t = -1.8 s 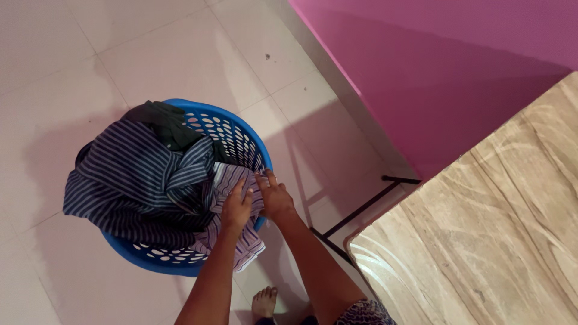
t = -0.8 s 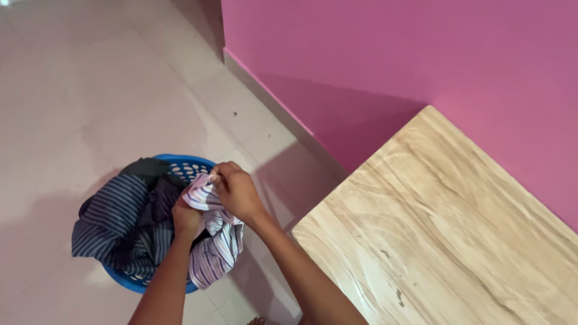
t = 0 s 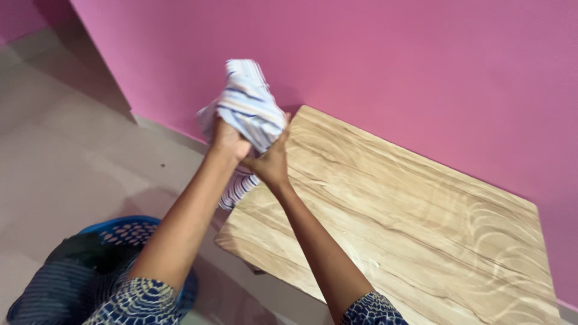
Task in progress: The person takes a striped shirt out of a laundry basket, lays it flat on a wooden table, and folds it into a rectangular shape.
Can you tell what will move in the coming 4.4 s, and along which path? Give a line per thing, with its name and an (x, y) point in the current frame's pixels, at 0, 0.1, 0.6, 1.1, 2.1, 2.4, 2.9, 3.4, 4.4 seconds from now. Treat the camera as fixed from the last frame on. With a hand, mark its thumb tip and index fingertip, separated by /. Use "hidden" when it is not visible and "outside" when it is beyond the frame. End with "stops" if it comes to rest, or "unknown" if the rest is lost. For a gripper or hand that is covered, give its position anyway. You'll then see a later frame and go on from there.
white striped shirt: (247, 113) (286, 107) (372, 166) (383, 153) (355, 200) (364, 205) (360, 204) (366, 208) (359, 202)
left hand: (231, 90)/(247, 85) (275, 82)/(286, 80) (360, 123)/(353, 116) (366, 135)/(366, 144) (352, 130)/(353, 124) (364, 170)/(383, 136) (359, 150)/(363, 145) (393, 139)/(385, 136) (366, 143)/(354, 136)
right hand: (240, 155)/(290, 115) (283, 135)/(309, 116) (404, 131)/(407, 124) (410, 124)/(412, 119) (366, 174)/(366, 161) (378, 162)/(379, 146) (397, 157)/(412, 145) (389, 143)/(391, 136) (371, 150)/(367, 149)

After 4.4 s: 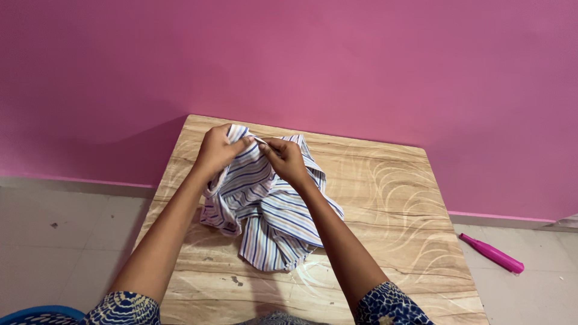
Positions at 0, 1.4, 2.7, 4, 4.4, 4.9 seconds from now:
white striped shirt: (266, 200) (266, 196) (267, 199) (262, 205) (255, 186) (252, 193)
left hand: (252, 140)/(241, 137) (240, 122)/(239, 119) (244, 130)/(242, 123) (251, 148)/(250, 139) (214, 118)/(219, 115) (200, 133)/(207, 124)
right hand: (261, 146)/(259, 145) (291, 140)/(292, 136) (290, 146)/(291, 141) (266, 139)/(266, 122) (270, 171)/(273, 136) (256, 169)/(255, 151)

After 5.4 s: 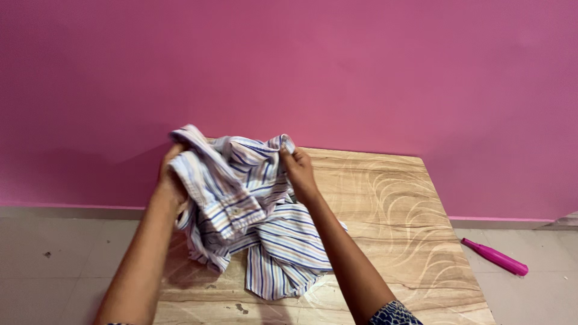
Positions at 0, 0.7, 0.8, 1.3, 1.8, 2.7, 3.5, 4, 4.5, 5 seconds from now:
white striped shirt: (256, 212) (259, 223) (259, 221) (260, 209) (277, 212) (279, 199) (285, 220) (288, 223) (285, 198) (288, 199)
left hand: (198, 151)/(199, 141) (222, 147)/(228, 147) (209, 145)/(216, 144) (175, 139)/(182, 147) (207, 158)/(209, 143) (206, 144)/(218, 128) (227, 181)/(223, 171) (229, 166)/(226, 163) (260, 173)/(239, 154) (248, 213)/(222, 188)
right hand: (279, 148)/(273, 156) (269, 169)/(270, 164) (286, 169)/(285, 163) (350, 167)/(347, 159) (344, 177)/(344, 149) (367, 153)/(359, 141) (349, 193)/(349, 188) (343, 189)/(350, 198) (342, 180)/(356, 171) (365, 219)/(373, 220)

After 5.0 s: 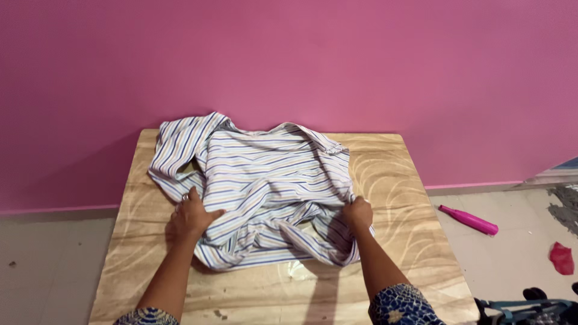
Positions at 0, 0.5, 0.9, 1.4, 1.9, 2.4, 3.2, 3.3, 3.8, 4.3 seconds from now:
white striped shirt: (266, 191) (263, 196) (265, 198) (256, 194) (261, 185) (254, 187) (250, 191) (249, 183) (260, 178) (260, 183)
left hand: (224, 212)/(193, 187) (223, 233)/(223, 218) (275, 248)/(269, 220) (312, 223)/(299, 198) (292, 211)/(283, 195) (232, 156)/(230, 151) (226, 167)/(213, 145) (201, 161)/(191, 148) (229, 227)/(238, 205) (241, 239)/(242, 200)
right hand: (346, 204)/(355, 205) (362, 196)/(365, 205) (380, 173)/(375, 179) (337, 165)/(356, 157) (328, 193)/(333, 191) (279, 199)/(285, 172) (246, 167)/(240, 154) (259, 176)/(261, 172) (320, 220)/(327, 204) (310, 196)/(319, 183)

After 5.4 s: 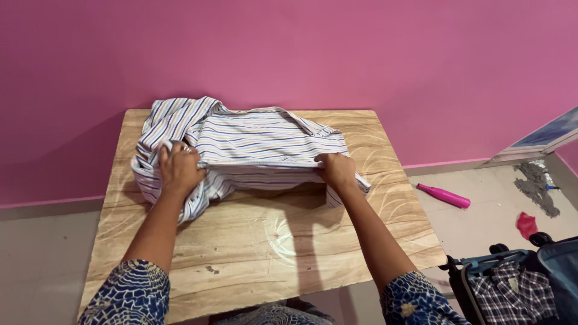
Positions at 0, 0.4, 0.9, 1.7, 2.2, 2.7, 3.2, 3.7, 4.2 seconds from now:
white striped shirt: (251, 155) (243, 159) (240, 162) (242, 177) (239, 180) (241, 183) (245, 182) (239, 174) (246, 172)
left hand: (204, 174)/(196, 160) (197, 199)/(191, 174) (186, 204)/(181, 195) (202, 201)/(197, 199) (203, 195)/(194, 182) (188, 183)/(186, 175) (188, 186)/(157, 179) (143, 156)/(135, 143) (158, 160)/(150, 139)
right hand: (314, 169)/(316, 158) (315, 165)/(314, 154) (308, 187)/(309, 177) (304, 209)/(318, 187) (270, 208)/(272, 192) (274, 212)/(278, 196) (281, 208)/(281, 193) (279, 187)/(281, 181) (190, 162)/(199, 149)

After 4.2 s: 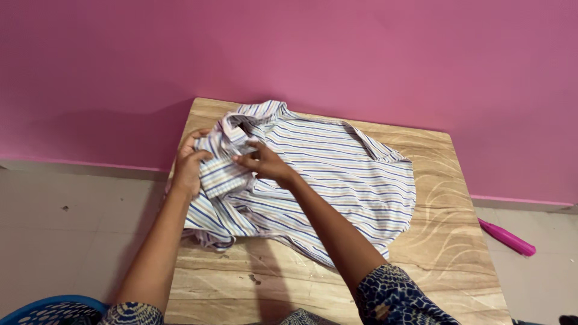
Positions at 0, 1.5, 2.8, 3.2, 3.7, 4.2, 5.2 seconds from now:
white striped shirt: (294, 181) (275, 196) (276, 181) (268, 186) (271, 182) (277, 190) (284, 194)
left hand: (210, 155)/(206, 133) (252, 184)/(245, 162) (332, 153)/(330, 158) (325, 155)/(325, 153) (334, 142)/(341, 151) (291, 154)/(283, 157) (268, 167)/(258, 164)
right hand: (240, 161)/(250, 148) (313, 177)/(315, 173) (337, 170)/(338, 161) (375, 172)/(371, 177) (342, 160)/(352, 146) (414, 162)/(433, 160) (306, 184)/(310, 157)

